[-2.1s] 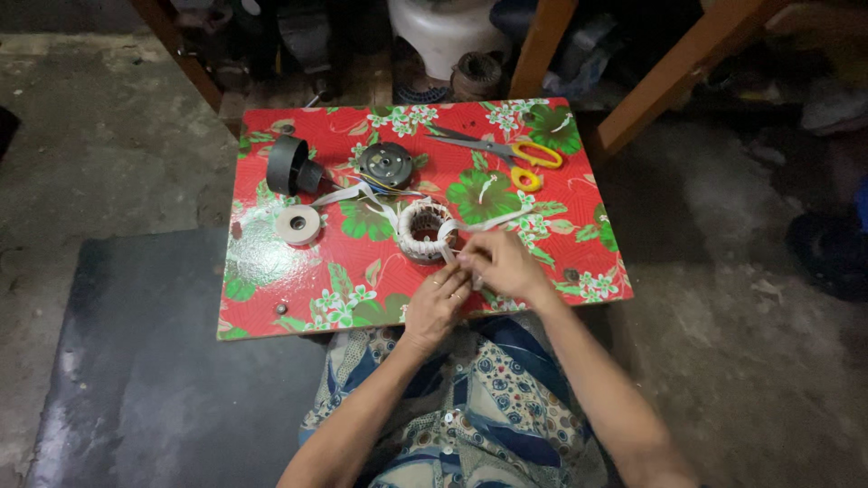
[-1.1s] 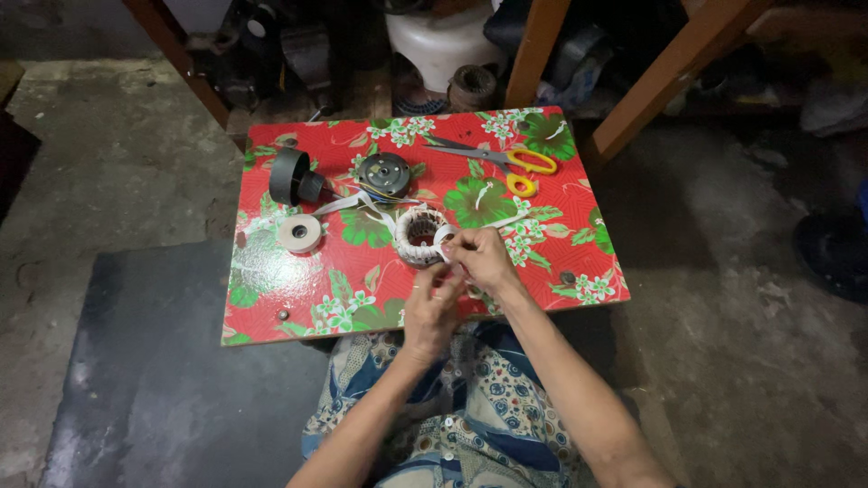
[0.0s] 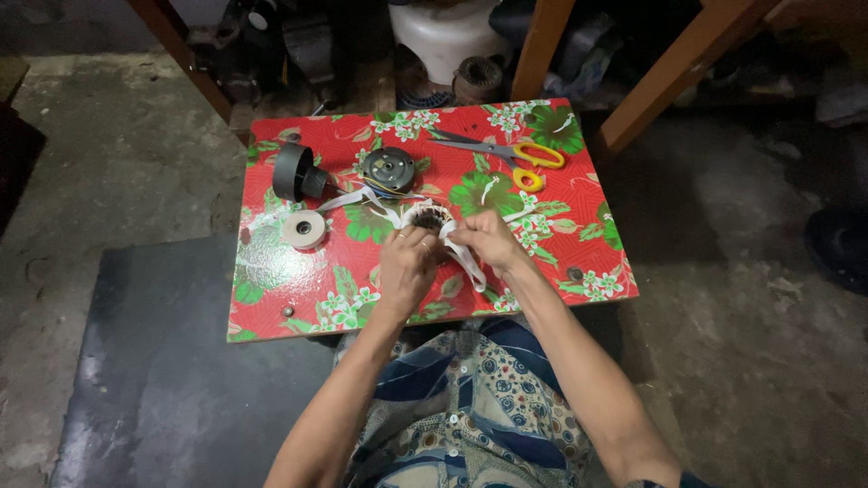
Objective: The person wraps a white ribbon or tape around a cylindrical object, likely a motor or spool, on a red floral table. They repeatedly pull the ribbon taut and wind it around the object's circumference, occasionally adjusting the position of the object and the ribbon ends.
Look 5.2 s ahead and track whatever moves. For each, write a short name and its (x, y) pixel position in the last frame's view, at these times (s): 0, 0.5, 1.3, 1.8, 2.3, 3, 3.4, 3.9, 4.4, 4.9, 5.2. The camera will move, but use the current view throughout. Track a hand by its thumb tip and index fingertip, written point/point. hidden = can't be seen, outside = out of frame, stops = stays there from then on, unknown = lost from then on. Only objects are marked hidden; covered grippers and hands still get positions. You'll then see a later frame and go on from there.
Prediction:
white cloth ribbon: (460, 253) (460, 256) (454, 261) (459, 269) (452, 248) (454, 261) (452, 256) (442, 196) (468, 189) (466, 225) (451, 226)
right hand: (452, 236)/(457, 245) (455, 243)/(456, 253) (463, 278)/(459, 271) (484, 311)/(470, 303) (475, 232)/(465, 223) (441, 224)/(443, 217) (431, 205)/(440, 195) (442, 151)/(455, 145) (501, 125)/(512, 132) (474, 204)/(478, 201) (456, 226)/(449, 208)

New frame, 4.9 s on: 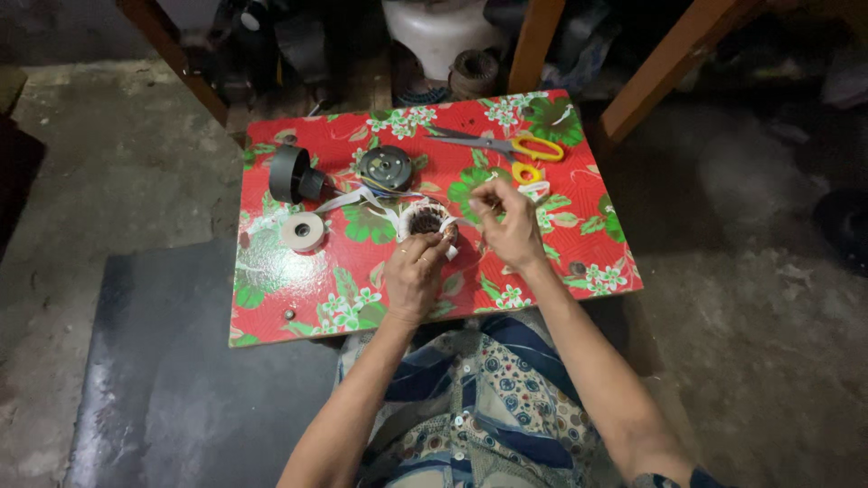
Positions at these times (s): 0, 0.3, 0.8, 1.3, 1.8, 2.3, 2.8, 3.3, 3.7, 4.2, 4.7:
motor stator with copper windings: (427, 226) (425, 227) (427, 226) (425, 225) (426, 228) (428, 239) (427, 245) (431, 231) (428, 243) stops
white cloth ribbon: (465, 224) (450, 225) (445, 216) (435, 206) (435, 205) (447, 221) (434, 211) (429, 204) (423, 201) (424, 221) (421, 227)
left hand: (442, 254)/(446, 242) (440, 256)/(447, 241) (441, 254)/(448, 241) (436, 256)/(446, 239) (445, 255)/(449, 237) (426, 259)/(430, 229) (441, 243)/(423, 205) (440, 227)/(424, 231) (435, 228)/(425, 226) (428, 214)/(421, 221) (421, 212)/(415, 217)
right hand: (473, 203)/(476, 199) (455, 226)/(448, 207) (446, 208)/(449, 204) (429, 184)/(438, 177) (424, 177)/(433, 169) (452, 206)/(463, 194) (429, 195)/(439, 182) (416, 175)/(446, 174) (401, 168)/(431, 161) (436, 211)/(444, 199) (428, 231)/(424, 213)

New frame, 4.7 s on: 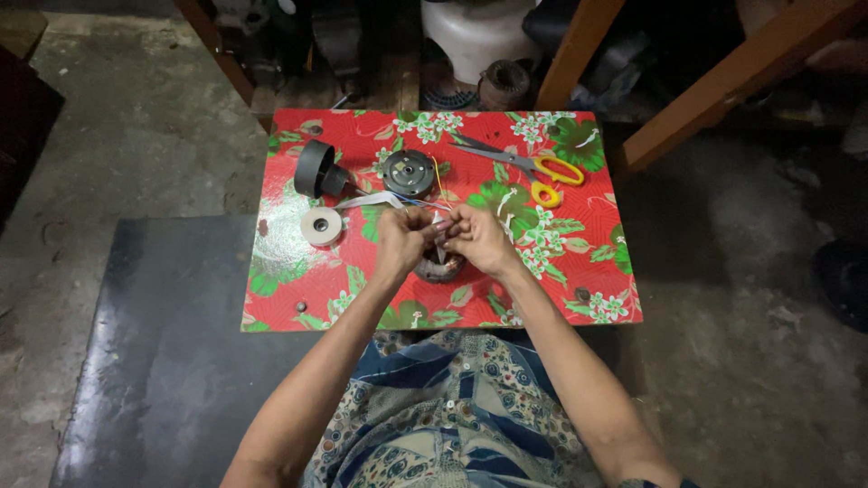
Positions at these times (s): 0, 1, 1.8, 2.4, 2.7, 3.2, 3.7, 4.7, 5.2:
motor stator with copper windings: (438, 258) (435, 259) (434, 252) (439, 254) (441, 256) (442, 246) stops
white cloth ribbon: (439, 240) (437, 236) (478, 211) (468, 214) (457, 218) (464, 215) stops
left hand: (441, 225)/(435, 230) (437, 194)/(439, 203) (481, 113)/(475, 93) (445, 277)/(435, 240) (446, 280)/(444, 265) (443, 275)/(445, 259) (452, 273)/(441, 247) (449, 263)/(439, 256) (450, 268)/(438, 259)
right hand: (445, 244)/(443, 226) (447, 251)/(444, 236) (441, 246)/(444, 245) (443, 238)/(447, 237) (442, 234)/(448, 240) (448, 224)/(451, 233) (448, 225)/(450, 224) (448, 212)/(455, 219) (449, 213)/(453, 221)

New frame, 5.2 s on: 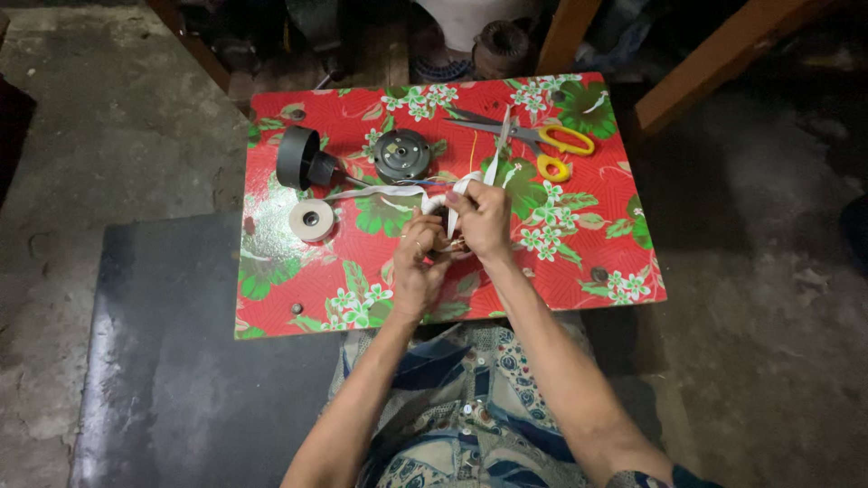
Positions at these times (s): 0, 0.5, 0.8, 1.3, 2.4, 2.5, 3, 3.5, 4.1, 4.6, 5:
white cloth ribbon: (460, 190) (456, 187) (455, 186) (455, 189) (453, 185) (453, 184) (450, 187) (457, 199) (466, 208) stops
left hand: (451, 254)/(438, 246) (458, 257)/(449, 242) (457, 253)/(447, 246) (454, 242)/(442, 237) (452, 232)/(446, 228) (451, 230)/(443, 226) (448, 222)/(445, 226) (451, 218)/(443, 220) (452, 216)/(448, 219) (454, 215)/(442, 225) (447, 214)/(443, 225)
right hand: (446, 196)/(451, 204) (445, 195)/(447, 205) (444, 194)/(448, 206) (445, 199)/(444, 207) (442, 210)/(445, 212) (443, 209)/(447, 212) (444, 206)/(452, 207) (460, 260)/(462, 234) (467, 253)/(462, 234) stops

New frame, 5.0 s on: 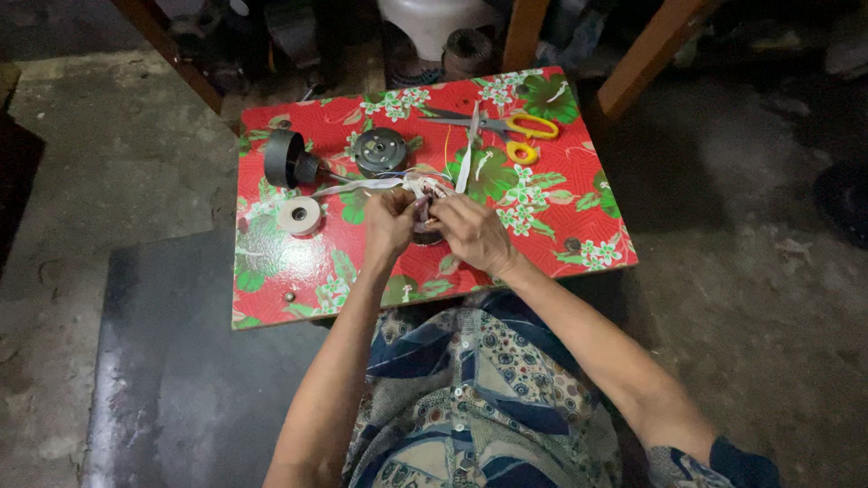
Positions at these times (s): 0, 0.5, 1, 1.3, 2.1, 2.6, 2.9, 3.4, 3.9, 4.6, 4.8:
white cloth ribbon: (437, 190) (422, 189) (426, 191) (428, 189) (432, 167) (432, 170) (432, 150) (463, 170) (473, 205) stops
left hand: (420, 199)/(418, 209) (421, 202)/(421, 208) (426, 201)/(426, 201) (428, 201)/(429, 202) (432, 195)/(430, 198) (434, 179)/(433, 183) (431, 171)/(430, 175) stops
right hand: (435, 223)/(434, 207) (419, 195)/(433, 195) (422, 201)/(426, 207) (425, 195)/(431, 199) (427, 139)/(437, 125) (434, 153)/(442, 121) (443, 115)/(452, 95) (535, 163)/(527, 135) (563, 213)/(564, 203) (515, 239)/(518, 231) (508, 221)/(510, 215)

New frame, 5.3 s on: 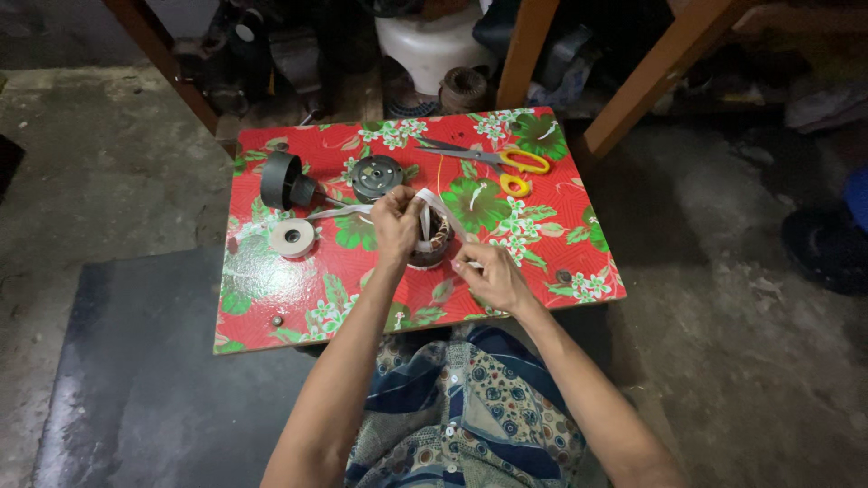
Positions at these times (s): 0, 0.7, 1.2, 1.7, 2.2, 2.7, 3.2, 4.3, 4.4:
white cloth ribbon: (446, 217) (448, 215) (432, 204) (426, 205) (426, 202) (433, 203) (443, 206) stops
left hand: (421, 198)/(420, 201) (424, 190)/(419, 194) (424, 203)/(426, 197) (426, 201)/(429, 189) (421, 197)/(421, 202) (421, 195)/(421, 200) (421, 183)/(418, 185) stops
right hand: (456, 263)/(461, 265) (465, 254)/(467, 264) (448, 199)/(450, 203) (438, 204)/(438, 200) (440, 209)/(442, 209) (457, 213)/(455, 212) (456, 253)/(462, 259) (460, 236)/(465, 246) (459, 237)/(465, 246)

